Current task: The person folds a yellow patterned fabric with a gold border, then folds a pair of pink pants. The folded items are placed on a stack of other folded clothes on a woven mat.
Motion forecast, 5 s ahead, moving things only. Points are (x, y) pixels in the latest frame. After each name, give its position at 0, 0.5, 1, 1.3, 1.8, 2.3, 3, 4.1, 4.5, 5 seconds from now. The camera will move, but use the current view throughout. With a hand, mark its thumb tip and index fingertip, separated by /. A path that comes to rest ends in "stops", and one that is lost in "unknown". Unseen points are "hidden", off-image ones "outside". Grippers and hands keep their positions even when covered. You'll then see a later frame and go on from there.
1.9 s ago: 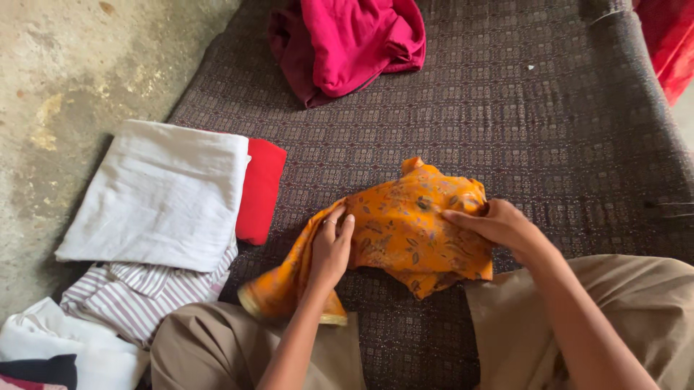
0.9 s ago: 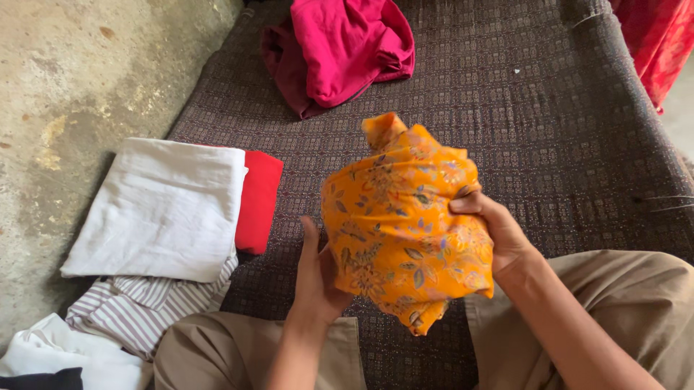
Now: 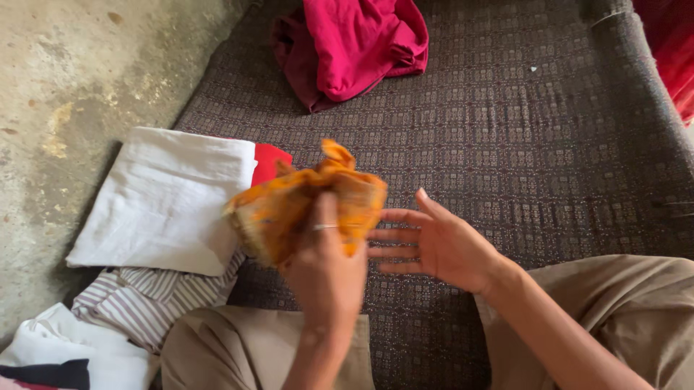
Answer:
yellow patterned fabric with gold border: (308, 208) (348, 245) (355, 248) (363, 253) (357, 256) (355, 258) (356, 257) (373, 255) (329, 259) (163, 242)
left hand: (351, 240)/(323, 203) (372, 256)/(357, 238) (346, 250)/(333, 222) (339, 248)/(326, 219) (340, 250)/(325, 221) (319, 246)/(312, 226) (314, 240)/(298, 232) (317, 250)/(319, 250) (258, 261)/(258, 242) (112, 292)/(95, 293)
right hand: (424, 194)/(383, 220) (388, 236)/(397, 233) (382, 257)/(406, 244) (394, 258)/(406, 235) (354, 277)/(346, 236) (357, 278)/(348, 240) (359, 283)/(351, 245) (395, 240)/(403, 220) (440, 210)/(433, 205) (426, 216)/(417, 212)

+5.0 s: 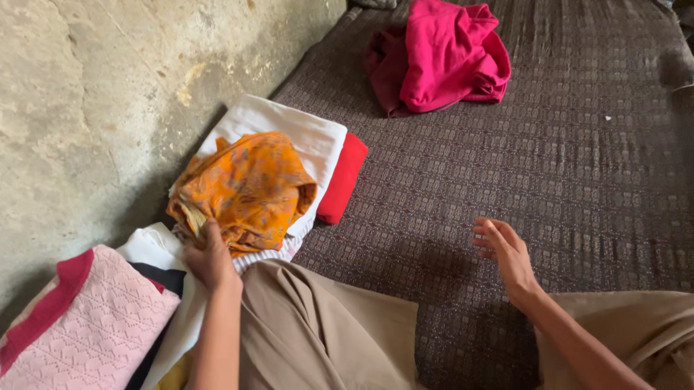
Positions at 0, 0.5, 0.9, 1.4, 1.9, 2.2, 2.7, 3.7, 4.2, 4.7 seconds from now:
pink pants: (452, 57) (452, 57) (452, 57) (452, 57) (452, 57) (452, 57) (440, 64) (437, 185) (478, 221) (508, 236)
left hand: (208, 219)/(190, 218) (285, 193)/(249, 161) (379, 149)/(373, 113) (361, 105)/(352, 80) (389, 142)/(392, 129) (389, 148)/(389, 132) (380, 149)/(381, 137) (415, 263)/(412, 249) (419, 277)/(412, 252) (407, 258)/(411, 270)
right hand: (491, 224)/(478, 220) (485, 225)/(476, 222) (479, 194)/(475, 191) (425, 103)/(425, 100) (434, 148)/(434, 146) (419, 126)/(420, 113) (424, 133)/(419, 130) (482, 236)/(481, 220) (575, 216)/(570, 210) (595, 222)/(609, 222)

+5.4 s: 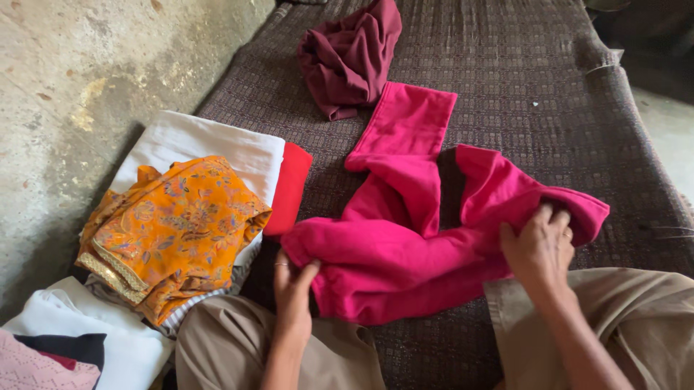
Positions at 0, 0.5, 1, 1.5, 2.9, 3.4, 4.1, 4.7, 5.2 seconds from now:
pink pants: (432, 233) (411, 207) (415, 214) (404, 214) (403, 213) (414, 213) (426, 187) (457, 154) (375, 139)
left hand: (317, 261)/(302, 236) (334, 261)/(322, 242) (325, 258)/(356, 259) (358, 275)/(344, 240) (323, 256)/(347, 247) (346, 260)/(337, 249) (270, 175)/(259, 158) (340, 44)/(319, 44) (238, 32)/(218, 30)
right hand: (504, 226)/(545, 206) (443, 232)/(457, 200) (386, 319)/(375, 251) (424, 279)/(415, 240) (374, 323)/(357, 273) (394, 281)/(388, 255) (568, 195)/(573, 172) (407, 261)/(446, 203) (330, 240)/(370, 196)

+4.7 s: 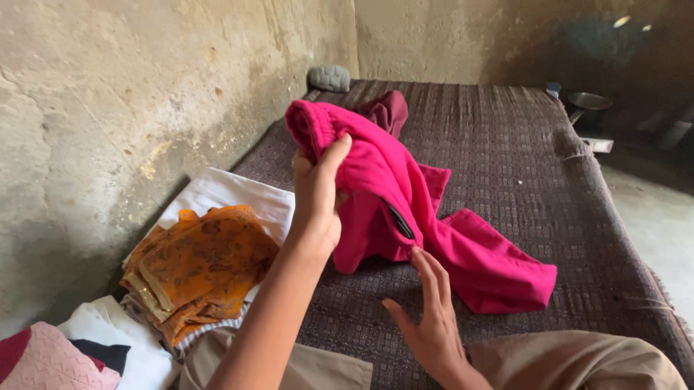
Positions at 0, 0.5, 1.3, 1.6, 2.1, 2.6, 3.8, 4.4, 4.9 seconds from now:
pink pants: (407, 211) (360, 201) (354, 212) (343, 212) (289, 189) (231, 225) (370, 209) (280, 300) (194, 306)
left hand: (342, 136)/(329, 132) (278, 129)/(265, 124) (228, 181)/(224, 165) (214, 161)/(218, 143) (75, 92)/(89, 84) outside (159, 179)/(169, 165) (25, 252)/(44, 235) outside
right hand: (390, 297)/(419, 249) (328, 276)/(364, 242) (444, 249)/(442, 241) (463, 292)/(453, 257) (446, 202)/(454, 198) (338, 285)/(327, 290) (493, 220)/(490, 217) (433, 249)/(432, 250) (321, 254)/(344, 248)

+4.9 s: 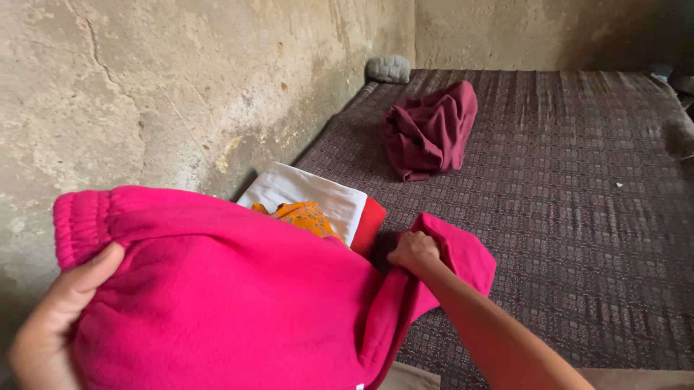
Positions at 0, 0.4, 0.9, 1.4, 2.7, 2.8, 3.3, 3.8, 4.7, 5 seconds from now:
pink pants: (276, 298) (376, 249) (522, 249) (534, 186) (540, 296) (539, 296) (542, 295) (545, 289) (555, 296) (552, 296)
left hand: (116, 258)/(116, 240) (189, 239)/(196, 214) (329, 194)/(333, 184) (350, 249)/(354, 238) (392, 299)/(390, 266) (421, 297)/(422, 266) (425, 292)/(411, 261) stops
right hand: (385, 252)/(408, 246) (595, 206)/(596, 208) outside outside outside outside outside outside outside outside

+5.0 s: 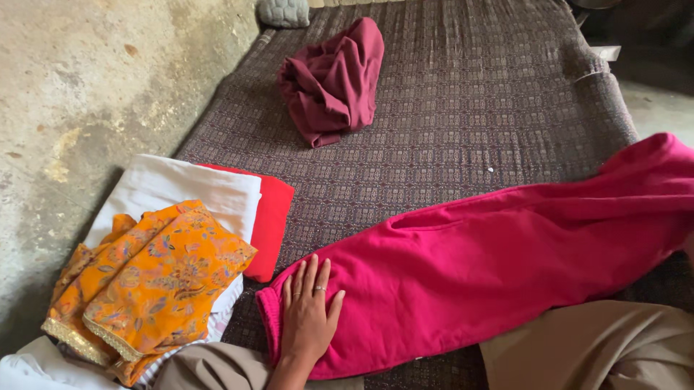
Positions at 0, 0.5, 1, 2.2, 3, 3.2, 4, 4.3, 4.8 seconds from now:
pink pants: (477, 265) (481, 272) (479, 268) (475, 266) (464, 273) (460, 275) (453, 271) (454, 263) (442, 268)
left hand: (342, 294)/(324, 260) (348, 296)/(330, 263) (346, 293)/(329, 261) (345, 290)/(327, 258) (281, 305)/(261, 311) (280, 304)/(263, 307) (283, 308)/(255, 306) (283, 309)/(258, 308) (274, 303)/(267, 288)
right hand: (641, 185)/(647, 179) (642, 188)/(645, 182) (645, 185)/(645, 180) (627, 162)/(618, 157) (400, 248)/(405, 231) (402, 238)/(407, 230) (396, 265)/(383, 246) (362, 370)/(340, 313) (363, 317)/(340, 290)

